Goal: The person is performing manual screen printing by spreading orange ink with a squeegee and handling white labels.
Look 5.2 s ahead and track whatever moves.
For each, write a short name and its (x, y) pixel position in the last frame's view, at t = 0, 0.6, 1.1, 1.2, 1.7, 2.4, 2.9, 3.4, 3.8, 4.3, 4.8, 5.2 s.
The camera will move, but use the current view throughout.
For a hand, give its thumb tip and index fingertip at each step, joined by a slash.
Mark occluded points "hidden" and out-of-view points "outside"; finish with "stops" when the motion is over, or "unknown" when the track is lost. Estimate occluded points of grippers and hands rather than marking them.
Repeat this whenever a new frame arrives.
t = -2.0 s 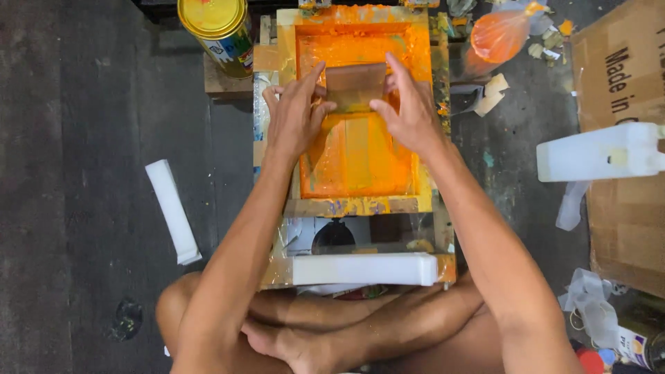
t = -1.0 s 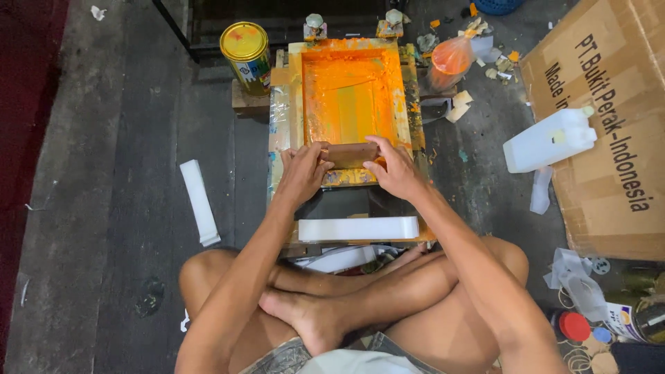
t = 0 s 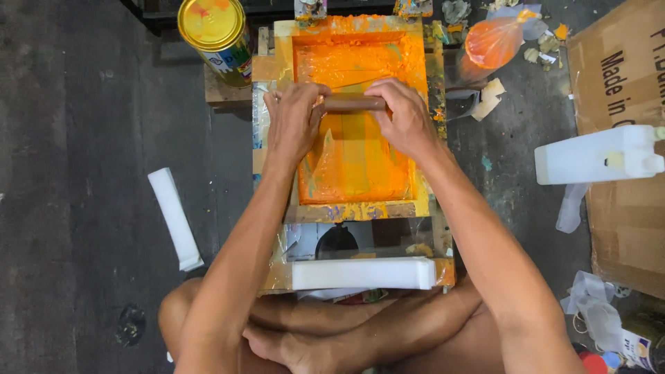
wooden squeegee: (351, 105) (359, 183) (355, 181) (353, 169) (352, 89) (354, 174) (353, 174) (348, 93) (344, 112) (349, 178) (416, 138) (416, 145)
left hand: (328, 106)/(331, 95) (330, 186)/(330, 181) (334, 194)/(326, 170) (331, 186)/(324, 157) (330, 107)/(320, 75) (329, 174)/(326, 162) (331, 189)/(323, 158) (323, 114)/(312, 72) (318, 115)/(326, 105) (326, 185)/(322, 178) (341, 193)/(322, 160) (339, 207)/(310, 158)
right hand: (371, 102)/(360, 94) (380, 192)/(376, 177) (377, 196)/(381, 155) (373, 185)/(382, 139) (369, 105)/(380, 57) (372, 180)/(371, 171) (373, 191)/(378, 148) (368, 111)/(380, 62) (368, 115)/(356, 106) (375, 191)/(366, 168) (410, 149)/(428, 154) (413, 151)/(429, 160)

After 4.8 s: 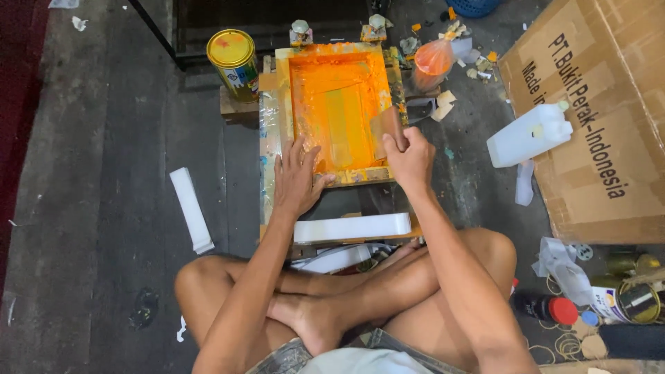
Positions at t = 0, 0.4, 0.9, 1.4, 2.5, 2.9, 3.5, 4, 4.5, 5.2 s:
wooden printing screen with orange ink: (336, 114) (335, 116) (334, 116) (339, 79) (332, 116) (337, 105) stops
translucent white label strip: hidden hidden hidden (342, 154) (353, 162) (244, 178) (187, 197) (205, 195) (199, 195) hidden
left hand: (333, 175)/(318, 151) (332, 187)/(309, 149) (305, 189)/(276, 149) (297, 126)/(245, 87) (300, 194)/(262, 157) (199, 178)/(248, 185) (183, 205)/(189, 207) (183, 204)/(184, 202) (190, 201)/(190, 198) (231, 179)/(235, 175)
right hand: (384, 138)/(399, 142) (388, 143)/(402, 151) (374, 195)/(374, 199) (355, 201)/(349, 176) (390, 157)/(385, 168) (262, 182)/(242, 192) (194, 201)/(194, 196) (220, 205)/(222, 199) (217, 204)/(214, 195) (263, 176)/(257, 166)

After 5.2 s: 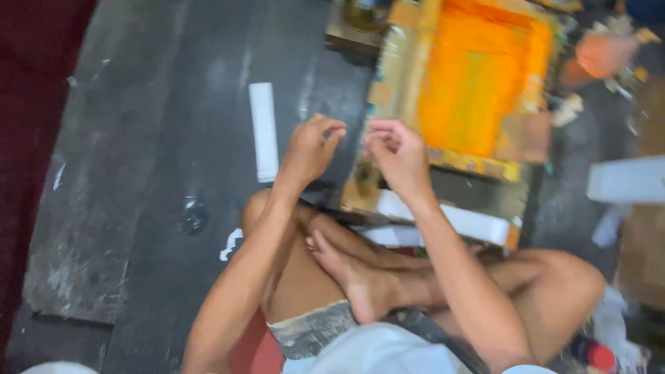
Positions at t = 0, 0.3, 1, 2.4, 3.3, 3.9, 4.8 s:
wooden printing screen with orange ink: (480, 81) (480, 81) (480, 81) (480, 81) (480, 81) (474, 89) (529, 48)
translucent white label strip: hidden hidden hidden (468, 212) (476, 215) (483, 220) (470, 142)
stack of white label strips: (445, 218) (444, 222) (445, 222) (463, 237) stops
left hand: (340, 135)/(344, 130) (421, 219)/(428, 199) (426, 216)/(427, 208) (444, 214)/(444, 198) (427, 181)/(429, 186) (398, 159)/(396, 141) (470, 100)/(447, 70)
right hand: (374, 143)/(371, 129) (469, 214)/(471, 204) (454, 230)/(461, 212) (506, 223)/(492, 214) (524, 241)/(527, 217) (539, 238)/(523, 232) (446, 194)/(453, 175)

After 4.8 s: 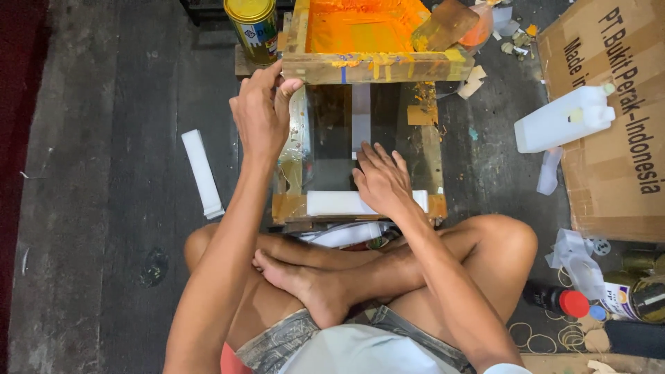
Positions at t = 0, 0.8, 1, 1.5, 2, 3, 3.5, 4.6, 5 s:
wooden printing screen with orange ink: (369, 29) (369, 30) (369, 31) (369, 29) (369, 31) (363, 77) (363, 67) (361, 81) (360, 83)
translucent white label strip: (361, 121) (360, 120) (360, 121) (360, 121) (360, 122) (361, 156) (360, 149) hidden hidden
left hand: (303, 78)/(285, 62) (303, 79)/(285, 64) (303, 80)/(283, 64) (303, 78)/(284, 62) (303, 79)/(285, 62) (308, 152)/(296, 135) (309, 135)/(295, 118) (307, 158)/(296, 141) (318, 164)/(305, 141)
right hand: (358, 173)/(361, 155) (359, 172)/(362, 153) (359, 173)/(361, 154) (359, 174)/(361, 156) (358, 176)/(361, 157) (364, 190)/(362, 175) (353, 186)/(357, 166) (369, 196)/(363, 185) (374, 213)/(376, 184)

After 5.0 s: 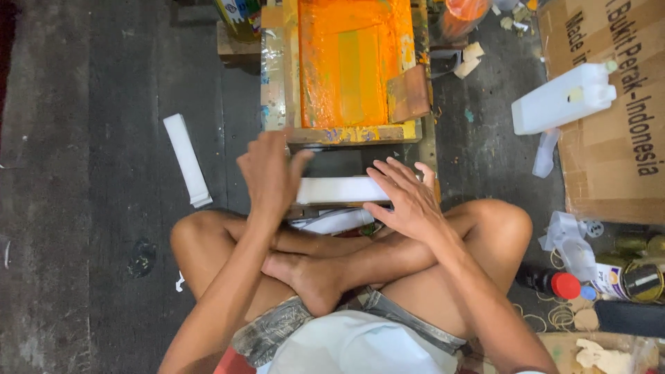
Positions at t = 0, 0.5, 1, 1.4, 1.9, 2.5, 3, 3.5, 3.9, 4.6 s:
wooden squeegee: (408, 95) (408, 95) (408, 95) (408, 95) (408, 95) (408, 95) (408, 95) (409, 86) (362, 38) (348, 76)
left hand: (309, 152)/(294, 129) (321, 204)/(335, 182) (321, 197)/(317, 187) (342, 194)/(331, 169) (322, 176)/(315, 153) (332, 200)/(326, 163) (327, 199)/(328, 169) (304, 95)/(296, 81) (321, 57)/(317, 48) (332, 87)/(332, 77)
right hand: (368, 201)/(370, 171) (388, 207)/(372, 184) (381, 188)/(384, 185) (388, 198)/(375, 163) (398, 185)/(395, 157) (383, 192)/(379, 161) (393, 199)/(382, 170) (407, 101)/(427, 98) (372, 48)/(371, 41) (362, 78)/(359, 69)

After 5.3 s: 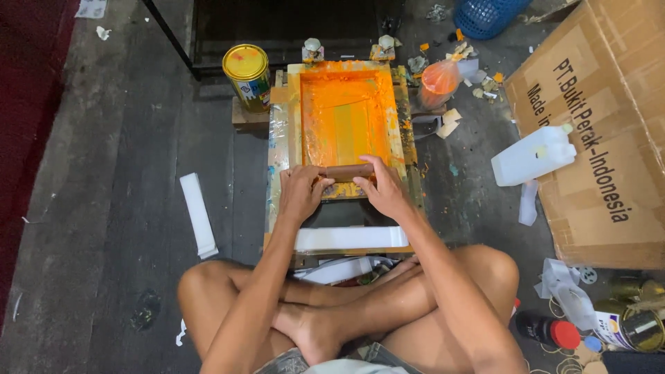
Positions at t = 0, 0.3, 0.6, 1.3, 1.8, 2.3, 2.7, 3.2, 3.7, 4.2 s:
wooden squeegee: (345, 172) (349, 153) (345, 114) (346, 149) (345, 176) (344, 152) (342, 105) (343, 131) (347, 174) (347, 160)
left hand: (332, 181)/(328, 175) (330, 167)/(325, 163) (327, 127)/(322, 123) (324, 155)/(325, 145) (328, 183)/(326, 171) (327, 166)/(319, 139) (325, 122)/(319, 90) (321, 134)/(329, 126) (328, 181)/(329, 165) (331, 179)/(323, 146)
right hand: (357, 177)/(361, 158) (358, 164)/(368, 125) (356, 129)/(365, 90) (361, 148)/(349, 146) (359, 183)/(359, 160) (354, 164)/(365, 130) (355, 120)/(362, 84) (358, 129)/(350, 123) (364, 180)/(363, 160) (358, 173)/(366, 139)

